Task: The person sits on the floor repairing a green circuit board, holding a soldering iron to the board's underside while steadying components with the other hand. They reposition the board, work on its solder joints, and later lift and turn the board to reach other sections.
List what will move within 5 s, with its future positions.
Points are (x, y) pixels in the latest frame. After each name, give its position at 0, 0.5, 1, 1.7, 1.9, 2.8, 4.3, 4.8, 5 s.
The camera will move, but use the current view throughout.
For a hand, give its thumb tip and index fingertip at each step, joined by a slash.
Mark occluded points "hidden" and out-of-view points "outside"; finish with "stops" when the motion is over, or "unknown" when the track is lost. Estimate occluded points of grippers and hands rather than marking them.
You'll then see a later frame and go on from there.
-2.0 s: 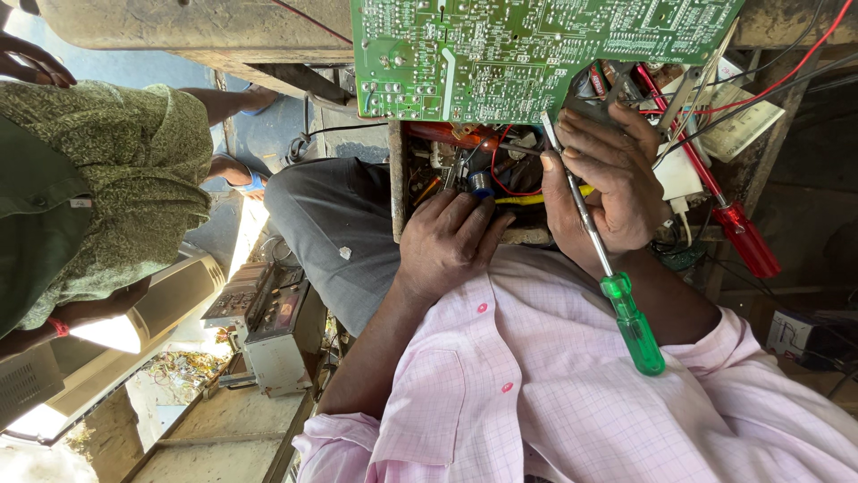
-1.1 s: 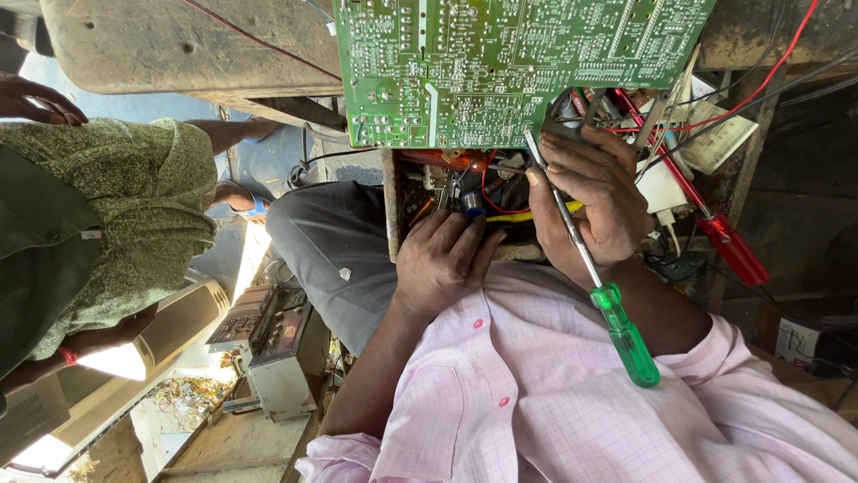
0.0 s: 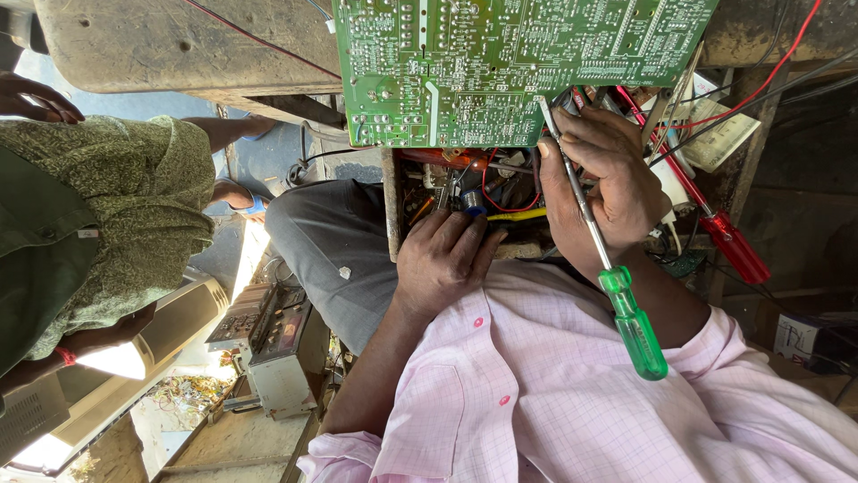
green-handled screwdriver: (599, 241) (598, 241) (601, 246) (602, 249) (600, 257) (589, 260) (585, 257) (587, 263) (585, 265)
right hand: (539, 144)/(566, 140) (540, 147)/(565, 140) (545, 146)/(571, 143) (543, 155)/(570, 158) (536, 165)/(562, 171) (525, 174)/(547, 179) (523, 174)/(545, 178) (526, 181)/(549, 183) (523, 181)/(546, 184)

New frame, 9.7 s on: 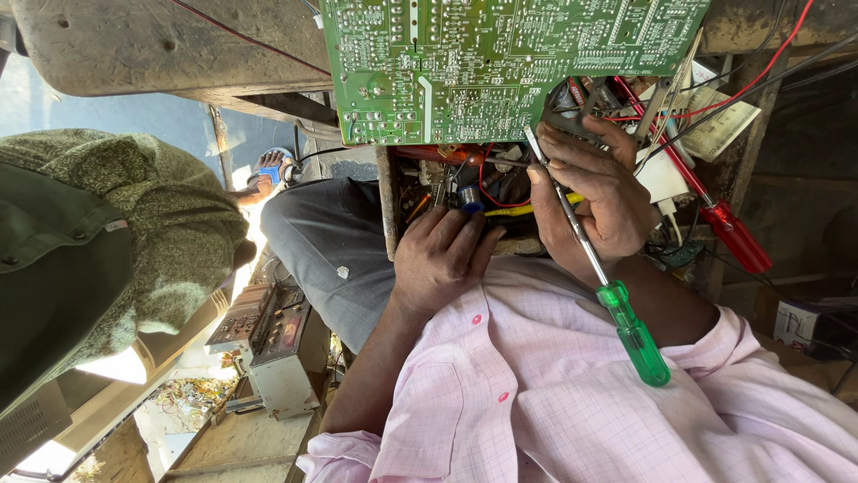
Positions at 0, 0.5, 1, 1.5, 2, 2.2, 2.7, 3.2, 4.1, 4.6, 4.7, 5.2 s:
green-handled screwdriver: (594, 259) (596, 259) (597, 259) (600, 257) (602, 257) (613, 248) (611, 232) (611, 230) (605, 231) stops
right hand: (532, 170)/(553, 175) (534, 168)/(559, 173) (534, 166)/(558, 170) (537, 163)/(562, 168) (537, 161)/(560, 162) (546, 149)/(576, 148) (551, 127)/(577, 125) (549, 126)/(572, 125) (545, 126)/(568, 125) stops

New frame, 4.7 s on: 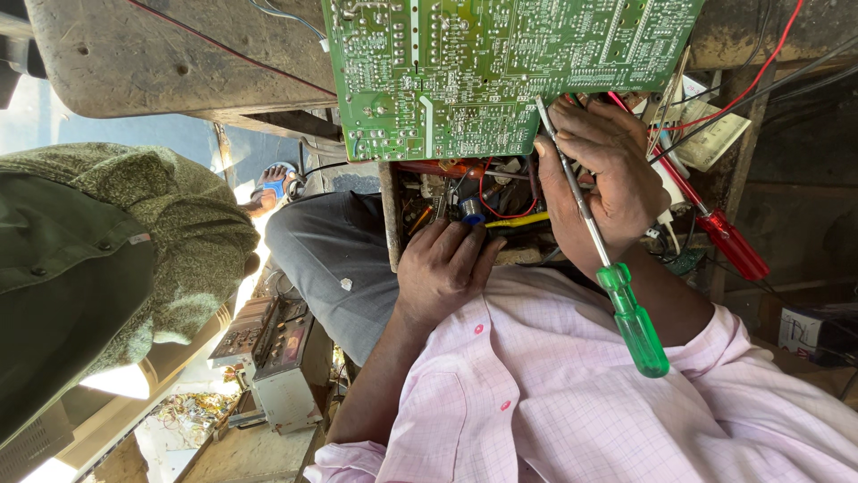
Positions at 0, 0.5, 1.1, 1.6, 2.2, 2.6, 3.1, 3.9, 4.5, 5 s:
green-handled screwdriver: (597, 240) (600, 239) (598, 238) (601, 237) (607, 226) (606, 225) (606, 225) (637, 224) (642, 215) (647, 207)
right hand: (538, 141)/(561, 140) (535, 140)/(560, 141) (537, 139)/(561, 140) (537, 138)/(562, 139) (543, 120)/(567, 121) (541, 120)/(565, 120) (541, 119)/(565, 120) (559, 113)/(587, 112) (561, 103)/(589, 102) (567, 94)/(596, 89)

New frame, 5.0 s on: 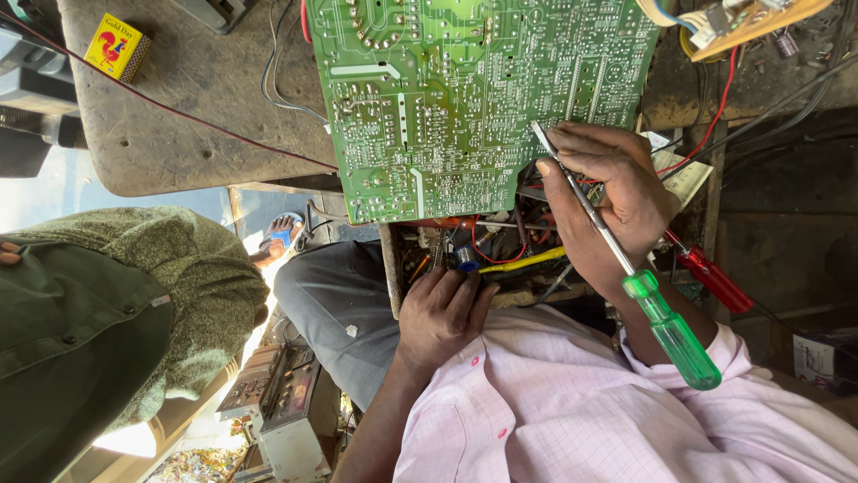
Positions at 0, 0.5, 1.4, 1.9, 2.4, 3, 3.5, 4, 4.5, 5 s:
green-handled screwdriver: (622, 256) (629, 251) (642, 211) (642, 211) (661, 210) (657, 211) (683, 211) stops
right hand: (542, 159)/(566, 156) (546, 152)/(569, 146) (554, 113)/(577, 110) (551, 109)/(575, 106) (569, 106)/(596, 104) (561, 108)/(587, 107) (594, 106)/(624, 104) stops

